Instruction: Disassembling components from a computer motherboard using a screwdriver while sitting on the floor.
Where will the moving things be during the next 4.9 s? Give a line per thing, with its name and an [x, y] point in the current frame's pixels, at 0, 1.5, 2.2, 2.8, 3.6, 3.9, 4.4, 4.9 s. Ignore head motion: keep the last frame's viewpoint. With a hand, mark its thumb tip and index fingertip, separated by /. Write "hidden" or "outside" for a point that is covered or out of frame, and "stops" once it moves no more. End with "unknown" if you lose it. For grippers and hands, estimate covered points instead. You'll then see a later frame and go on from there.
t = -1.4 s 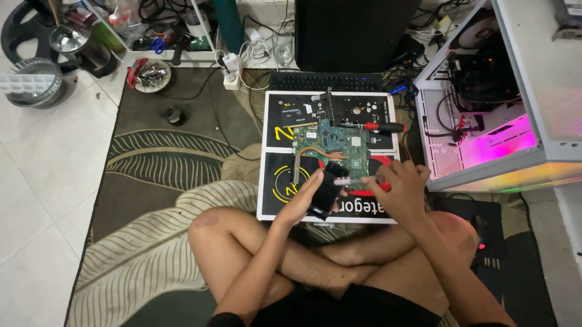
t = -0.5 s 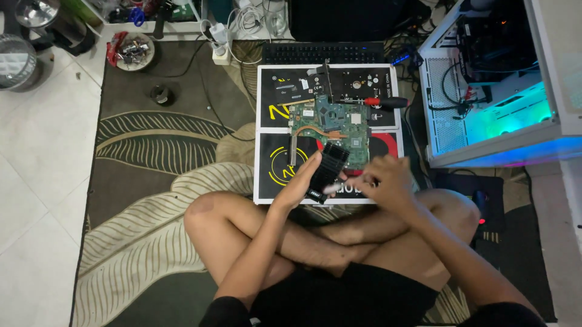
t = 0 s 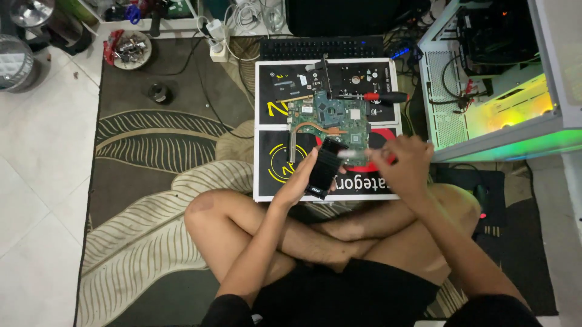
black finned heatsink: [325, 169] [332, 170] [335, 169] [336, 165] stops
left hand: [313, 150]/[330, 145] [310, 152]/[339, 144] [305, 148]/[344, 140] [345, 168]/[344, 139] [337, 164]/[344, 142] [337, 164]/[343, 143] [336, 164]/[343, 141] [344, 164]/[346, 142]
right hand: [371, 152]/[385, 160] [363, 159]/[380, 169] [360, 152]/[380, 161] [345, 165]/[373, 165] [496, 241]/[523, 251] [485, 228]/[512, 231] [478, 223]/[492, 218] [477, 208]/[497, 204]

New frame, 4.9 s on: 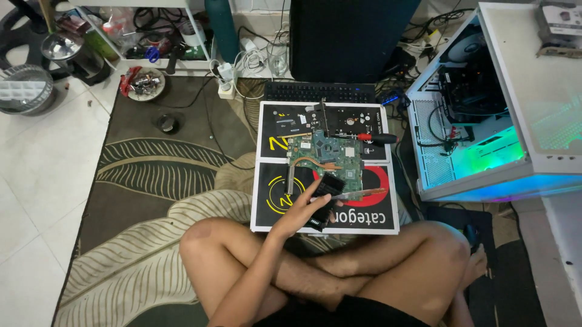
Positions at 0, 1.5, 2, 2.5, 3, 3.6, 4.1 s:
toothbrush with red and white bristles: [356, 193] [345, 205] [357, 200] [340, 218] [357, 202] [344, 222] [345, 209]
left hand: [335, 198]/[337, 178] [334, 208]/[337, 185] [317, 191]/[329, 183] [315, 185]/[329, 181] [318, 190]/[331, 182] [322, 192]/[327, 184] [313, 186]/[337, 186]
right hand: [465, 249]/[483, 245] [354, 209]/[359, 202] [363, 202]/[369, 202] [345, 220]/[351, 216] [361, 204]/[370, 203] [347, 223]/[355, 218] [348, 212]/[357, 211]

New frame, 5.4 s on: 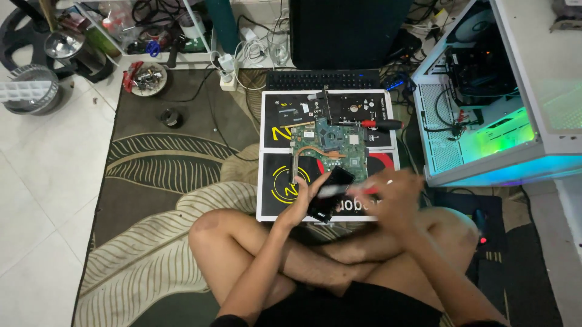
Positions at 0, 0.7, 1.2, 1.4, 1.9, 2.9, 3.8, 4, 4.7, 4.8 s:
toothbrush with red and white bristles: [349, 189] [365, 168] [357, 187] [374, 170] [371, 168] [352, 176] [371, 183] [351, 193] [339, 206] [346, 194]
left hand: [298, 174]/[332, 171] [296, 171]/[344, 167] [337, 203]/[336, 174] [340, 203]/[341, 175] [339, 210]/[341, 182] [336, 195]/[333, 171] [321, 180]/[329, 165] [328, 176]/[332, 167] [313, 169]/[334, 164] [311, 171]/[339, 163]
right hand: [352, 191]/[366, 191] [366, 167]/[383, 170] [359, 189]/[369, 185] [381, 172]/[387, 176] [377, 169]/[383, 171] [353, 180]/[364, 177] [371, 183]/[385, 185] [351, 195]/[363, 194] [333, 207]/[350, 200] [344, 199]/[356, 195]

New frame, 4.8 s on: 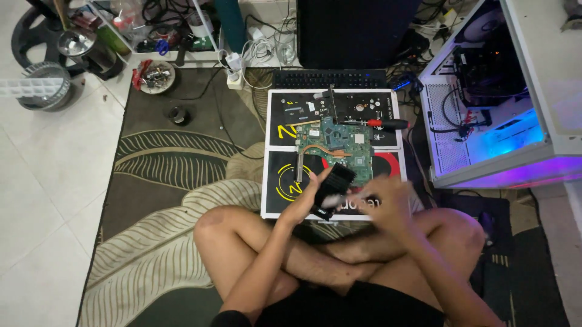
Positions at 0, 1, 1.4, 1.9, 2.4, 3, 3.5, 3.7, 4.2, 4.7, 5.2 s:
black finned heatsink: [333, 191] [330, 192] [332, 193] [331, 195] [333, 195] [333, 191] [321, 192] stops
toothbrush with red and white bristles: [351, 197] [366, 173] [341, 199] [365, 172] [359, 180] [377, 167] [350, 198] [337, 212] [350, 199] [360, 187] [353, 186]
left hand: [317, 173]/[344, 165] [305, 171]/[341, 165] [303, 173]/[337, 167] [300, 174]/[334, 170] [310, 175]/[338, 170] [338, 188]/[337, 162] [314, 177]/[324, 165] [313, 171]/[324, 167] [314, 171]/[325, 166] [315, 176]/[328, 173] [320, 172]/[328, 167]
right hand: [350, 202]/[362, 198] [359, 175]/[380, 176] [336, 201]/[357, 198] [359, 173]/[383, 174] [355, 179]/[376, 180] [385, 172]/[386, 172] [354, 205]/[356, 202] [338, 215]/[345, 210] [353, 207]/[359, 203] [356, 187]/[370, 184] [349, 190]/[365, 190]

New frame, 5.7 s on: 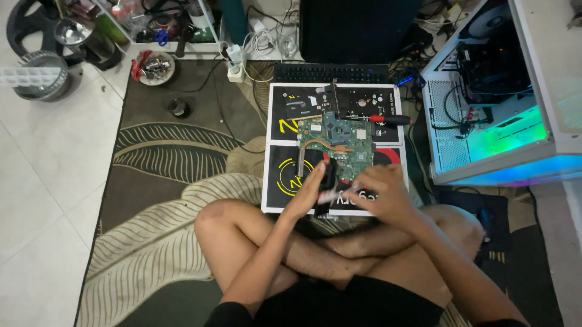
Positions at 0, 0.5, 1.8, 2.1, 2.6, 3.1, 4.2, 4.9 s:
toothbrush with red and white bristles: [346, 193] [353, 196] [341, 182] [337, 185] [340, 187] [339, 190] [343, 193] [344, 193]
black smartphone: [494, 280] [494, 280] [494, 280] [494, 280] [492, 284] [489, 284] [491, 208] [493, 209]
left hand: [324, 165]/[332, 161] [348, 205]/[341, 173] [334, 170]/[313, 155] [328, 176]/[320, 162] [330, 175]/[313, 162] [330, 179]/[314, 165] [334, 180]/[332, 172] [336, 180]/[333, 172]
right hand: [344, 196]/[357, 191] [349, 198]/[358, 197] [352, 191]/[351, 186] [359, 197]/[364, 188] [469, 285]/[510, 306] [470, 290]/[509, 307] [480, 226]/[528, 206] [480, 226]/[528, 204]

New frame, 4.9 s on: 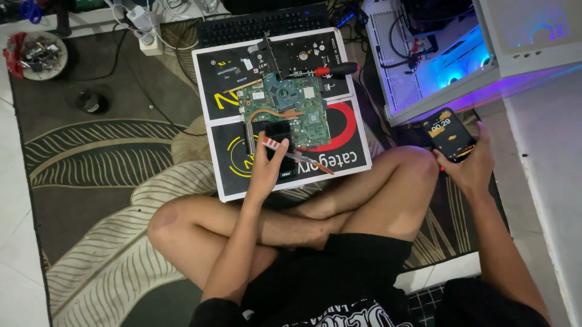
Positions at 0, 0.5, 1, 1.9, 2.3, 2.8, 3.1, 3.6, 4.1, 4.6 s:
toothbrush with red and white bristles: [297, 156] [298, 156] [295, 150] [294, 153] [292, 155] [312, 165] [328, 134] [303, 163] [300, 169] [313, 138]
black smartphone: [449, 135] [462, 150] [459, 178] [447, 225] [447, 225] [447, 225] [447, 225] hidden hidden hidden
left hand: [285, 144]/[281, 135] [283, 145]/[276, 133] [281, 140]/[261, 127] [279, 142]/[263, 126] [283, 145]/[271, 124] [269, 136]/[274, 123] [266, 135]/[275, 127] [265, 131]/[273, 128] stops
right hand: [438, 154]/[481, 124] [444, 167]/[483, 144] [442, 192]/[478, 178] [348, 178]/[348, 157] [290, 168]/[297, 155] [310, 167]/[309, 164] [323, 148]/[328, 144] [297, 168]/[308, 159] [296, 168]/[304, 161] [304, 143]/[312, 139]

